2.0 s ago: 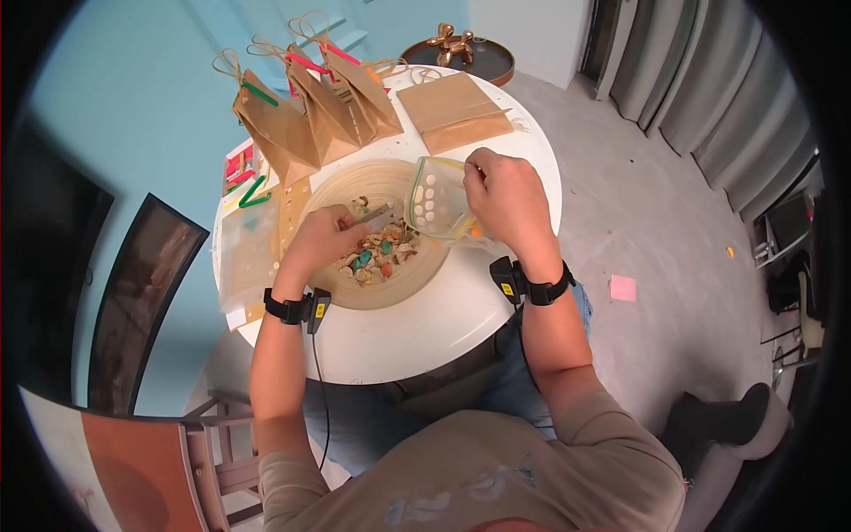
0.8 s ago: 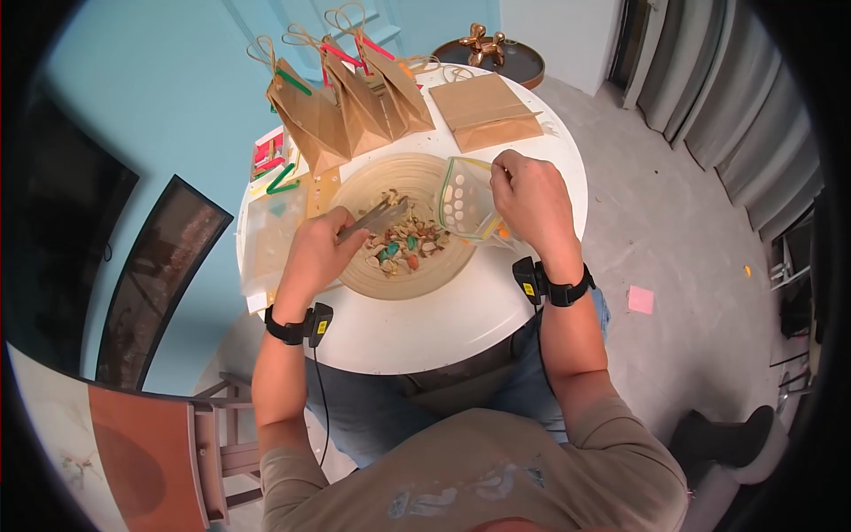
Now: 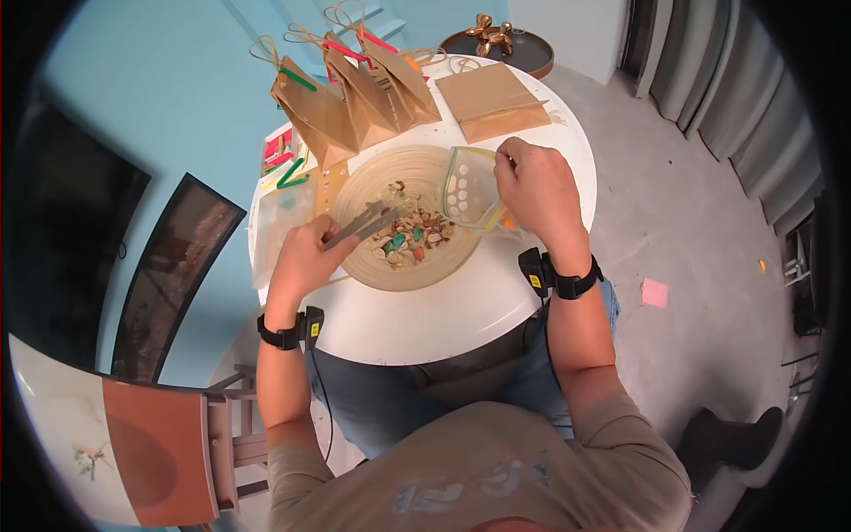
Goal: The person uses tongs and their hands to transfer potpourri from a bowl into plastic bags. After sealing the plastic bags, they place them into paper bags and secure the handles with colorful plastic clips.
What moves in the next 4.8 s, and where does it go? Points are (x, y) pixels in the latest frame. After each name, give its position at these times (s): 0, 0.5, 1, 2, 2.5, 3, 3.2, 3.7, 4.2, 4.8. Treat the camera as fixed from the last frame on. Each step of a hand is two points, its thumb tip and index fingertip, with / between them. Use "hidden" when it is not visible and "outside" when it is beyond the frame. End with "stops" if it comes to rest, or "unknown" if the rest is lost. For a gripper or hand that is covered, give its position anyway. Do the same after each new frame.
metal tongs: (362, 225) (376, 256) (370, 249) (371, 216) (393, 233) (395, 236) (379, 224) (424, 211) (373, 255) (408, 244)
long teal potpourri piece: (395, 242) (395, 242) (402, 230) (483, 209) stops
small teal potpourri piece: (418, 234) (418, 234) (418, 234) (418, 234) (418, 234) (418, 234) (418, 234) (418, 234) (418, 234) (436, 227)
left hand: (355, 240)/(336, 242) (368, 270)/(351, 269) (363, 264)/(350, 262) (365, 231)/(344, 234) (392, 248)/(372, 248) (388, 248)/(374, 248) (369, 238)/(356, 241) (415, 232)/(393, 226) (367, 267)/(350, 268) (400, 259)/(384, 259)

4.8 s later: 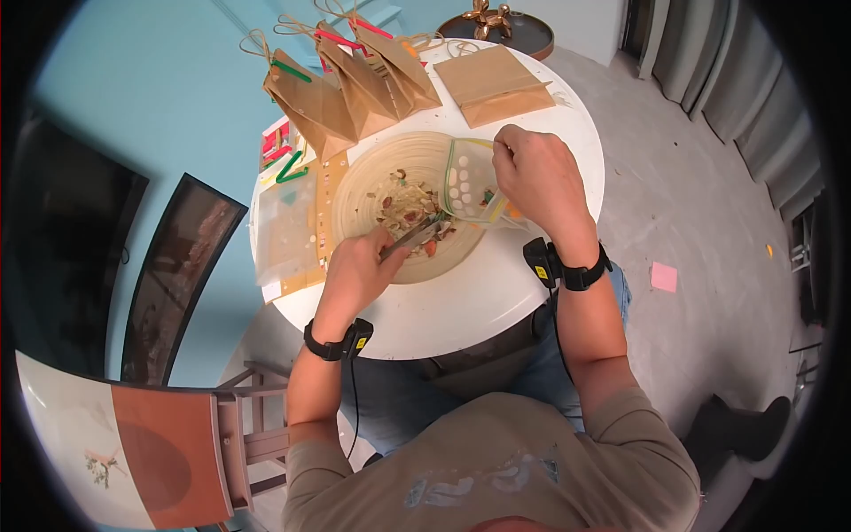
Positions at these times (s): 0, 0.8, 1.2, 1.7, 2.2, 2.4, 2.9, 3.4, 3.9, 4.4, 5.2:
metal tongs: (412, 235) (408, 214) (381, 265) (392, 260) (378, 219) (430, 200) (395, 238) (407, 248) (391, 236) (444, 186) (400, 243)
small teal potpourri piece: (440, 217) (487, 197) (488, 198) (488, 199) (487, 199) (488, 198) hidden hidden hidden hidden hidden
left hand: (404, 251)/(387, 251) (401, 236)/(377, 232) (374, 280)/(352, 283) (387, 274)/(372, 276) (372, 238)/(354, 242) (417, 220)/(396, 218) (389, 253)/(367, 257) (404, 260)/(387, 261) (385, 251)/(369, 254) (432, 210)/(408, 208) (395, 256)/(379, 258)

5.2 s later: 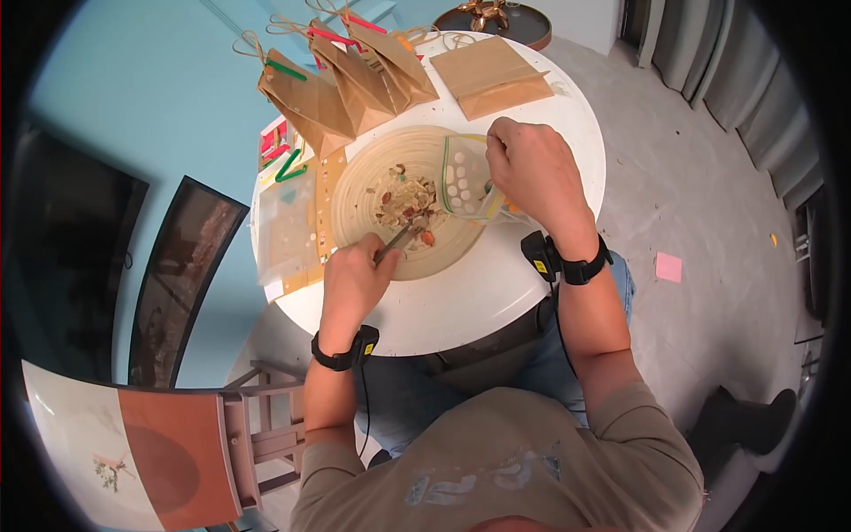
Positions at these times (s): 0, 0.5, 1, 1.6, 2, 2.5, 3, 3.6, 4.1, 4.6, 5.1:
metal tongs: (399, 239) (381, 212) (432, 196) (396, 247) (388, 237) (419, 189) (414, 208) (387, 213) (440, 192) (423, 197) (409, 203)
clear zip bag with green seal: (475, 178) (476, 179) (479, 178) (477, 178) (478, 178) (478, 175) (478, 175) (479, 173) (482, 170) (491, 163) (489, 165)
left hand: (394, 253)/(378, 254) (372, 233)/(356, 236) (422, 218)/(398, 217) (389, 266)/(371, 267) (380, 253)/(366, 256) (407, 213)/(384, 213) (414, 226)/(390, 223) (380, 226)/(367, 230) (419, 212)/(400, 210) (415, 212)/(391, 208) (402, 215)/(385, 216)
right hand: (498, 139)/(503, 148) (497, 141)/(502, 150) (499, 140)/(504, 149) (502, 141)/(508, 152) (503, 140)/(507, 151) (503, 135)/(507, 146) (502, 134)/(508, 146) (505, 131)/(509, 142) (504, 130)/(507, 138) (523, 124)/(523, 131) (521, 125)/(522, 134)

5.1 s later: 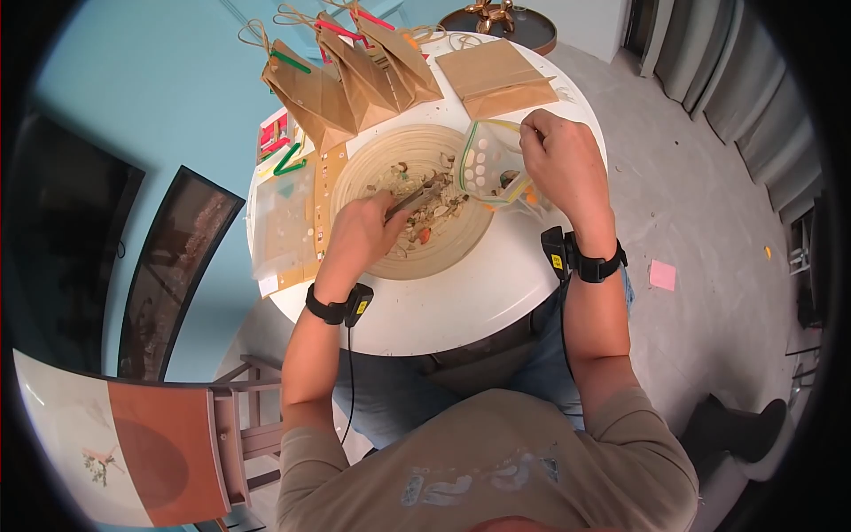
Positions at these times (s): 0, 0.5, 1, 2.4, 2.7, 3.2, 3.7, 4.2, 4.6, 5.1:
metal tongs: (412, 201) (398, 179) (400, 162) (435, 179) (416, 198) (395, 212) (407, 216) (410, 190) (394, 195) (424, 213)
left hand: (405, 213)/(387, 213) (392, 200)/(373, 202) (397, 175)/(373, 184) (431, 195)/(409, 200) (411, 211)/(396, 213) (391, 227)/(369, 229) (399, 231)/(383, 231) (399, 213)/(380, 217) (394, 215)/(369, 218) (422, 229)/(402, 230)

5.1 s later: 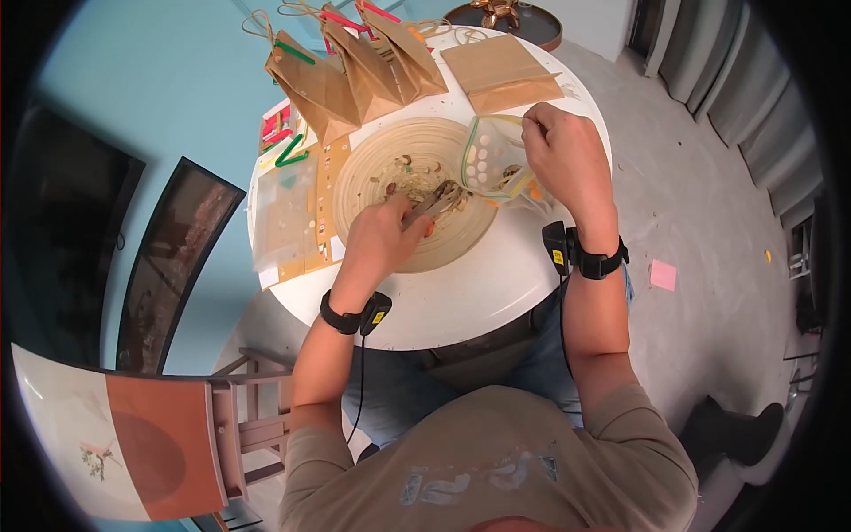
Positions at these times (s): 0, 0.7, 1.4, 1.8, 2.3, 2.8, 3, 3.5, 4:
metal tongs: (428, 206) (409, 181) (439, 180) (421, 188) (423, 186) (403, 202) (426, 238) (430, 224) (364, 219)
left hand: (425, 222)/(405, 222) (401, 202)/(383, 207) (436, 197)/(411, 199) (420, 200)/(404, 200) (403, 208)/(384, 216) (392, 230)/(373, 226) (409, 255)/(392, 244) (424, 241)/(404, 230) (364, 237)/(343, 241)
right hand: (531, 120)/(532, 128) (532, 122)/(533, 132) (554, 117)/(553, 119) (548, 128)/(550, 135) (521, 136)/(529, 144) (531, 137)/(533, 144) (527, 141)/(529, 143) (524, 128)/(524, 136) (529, 125)/(530, 135)

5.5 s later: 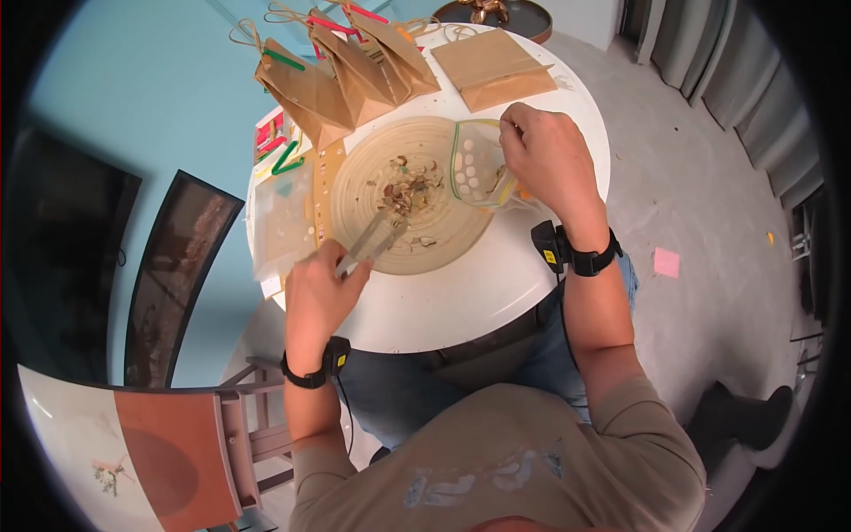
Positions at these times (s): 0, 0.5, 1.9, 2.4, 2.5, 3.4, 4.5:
metal tongs: (371, 242) (369, 252) (384, 191) (369, 226) (369, 226) (361, 187) (340, 213)
clear zip bag with green seal: (484, 165) (482, 167) (485, 166) (483, 167) (482, 168) (485, 165) (433, 283)
left hand: (364, 264)/(341, 263) (363, 269)/(343, 271) (383, 214)/(359, 216) (360, 242)/(345, 245) (360, 243)/(345, 247) (363, 210)/(339, 214) (374, 270)/(350, 270)
right hand: (510, 123)/(515, 135) (506, 124)/(511, 135) (510, 125)/(511, 135) (508, 125)/(513, 139) (507, 125)/(511, 138) (511, 123)/(514, 133) (444, 206)/(425, 213)

